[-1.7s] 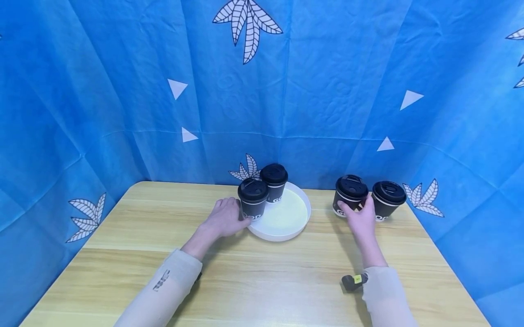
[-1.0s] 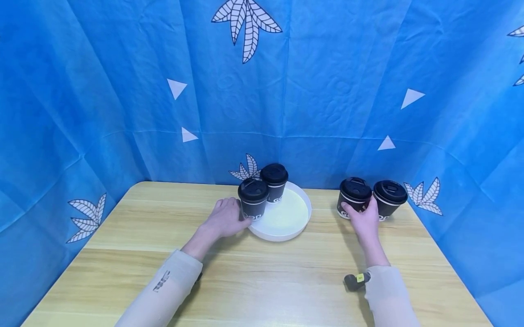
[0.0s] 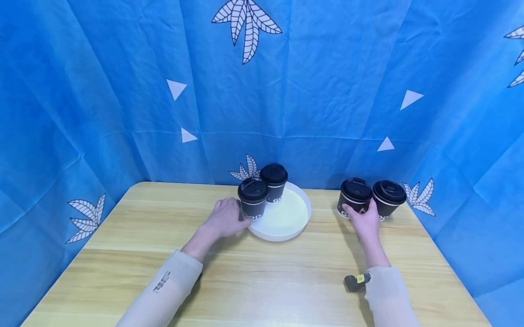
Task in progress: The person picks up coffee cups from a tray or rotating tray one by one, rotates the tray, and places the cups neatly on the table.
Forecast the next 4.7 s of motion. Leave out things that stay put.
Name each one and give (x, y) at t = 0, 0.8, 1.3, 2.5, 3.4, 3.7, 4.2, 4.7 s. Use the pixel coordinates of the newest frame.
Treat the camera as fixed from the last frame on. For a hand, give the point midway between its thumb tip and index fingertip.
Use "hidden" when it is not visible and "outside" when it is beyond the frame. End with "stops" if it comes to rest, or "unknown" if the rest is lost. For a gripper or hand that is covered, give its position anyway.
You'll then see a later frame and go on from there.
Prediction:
right hand: (354, 200) (363, 208) (370, 204) (310, 205) (307, 212) (305, 214) (304, 216) (308, 213)

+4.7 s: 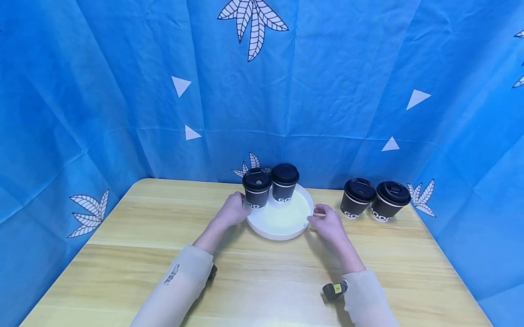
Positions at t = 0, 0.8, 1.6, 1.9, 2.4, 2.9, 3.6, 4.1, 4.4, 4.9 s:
black lidded coffee cup: (284, 183) (288, 184) (290, 185) (291, 186) (293, 187) (294, 188) (296, 190) stops
black lidded coffee cup: (257, 188) (259, 184) (262, 182) (264, 181) (265, 180) (267, 179) (272, 178) (274, 177) stops

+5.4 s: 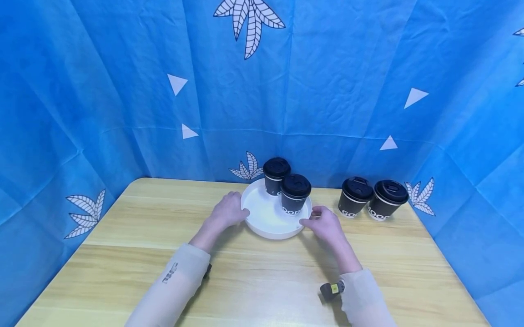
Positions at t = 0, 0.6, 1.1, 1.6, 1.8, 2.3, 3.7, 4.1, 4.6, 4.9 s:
black lidded coffee cup: (295, 194) (295, 194) (294, 194) (295, 194) (295, 194) (295, 194) (300, 191) (303, 189) stops
right hand: (306, 216) (308, 197) (301, 193) (296, 194) (295, 195) (295, 195) (299, 191) (301, 190) (304, 189) (306, 191)

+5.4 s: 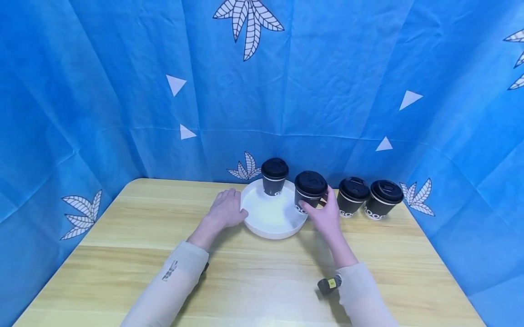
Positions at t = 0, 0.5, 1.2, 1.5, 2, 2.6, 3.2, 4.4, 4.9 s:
black lidded coffee cup: (309, 192) (314, 195) (322, 197) (326, 199) (332, 202) (339, 207) (347, 211) (369, 219) (380, 222)
right hand: (309, 192) (313, 195) (323, 197) (327, 198) (331, 202) (340, 206) (348, 211) (371, 217) (381, 221)

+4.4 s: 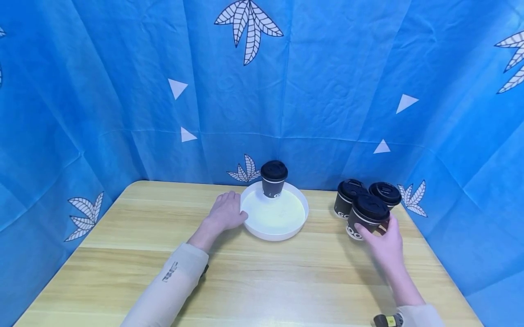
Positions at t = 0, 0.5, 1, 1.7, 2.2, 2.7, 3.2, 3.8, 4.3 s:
black lidded coffee cup: (367, 218) (378, 221) (386, 223) (400, 227) (404, 230) stops
right hand: (368, 217) (379, 220) (389, 223) (404, 229) (410, 231) (411, 231) (415, 226) (409, 205) (376, 189)

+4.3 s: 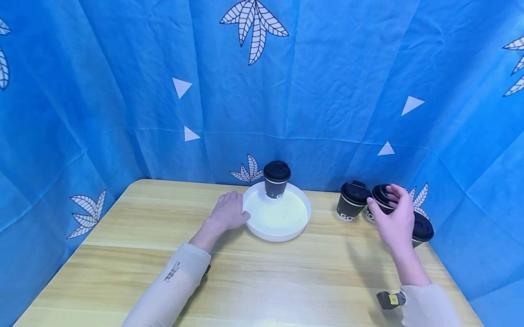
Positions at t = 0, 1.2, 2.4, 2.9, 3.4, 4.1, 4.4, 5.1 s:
black lidded coffee cup: (277, 180) (277, 180) (281, 180) (285, 181) (288, 183) (292, 185) (295, 186) (298, 191)
right hand: (380, 192) (313, 202) (306, 214) (304, 218) (310, 208) (307, 210) (307, 214) (306, 218)

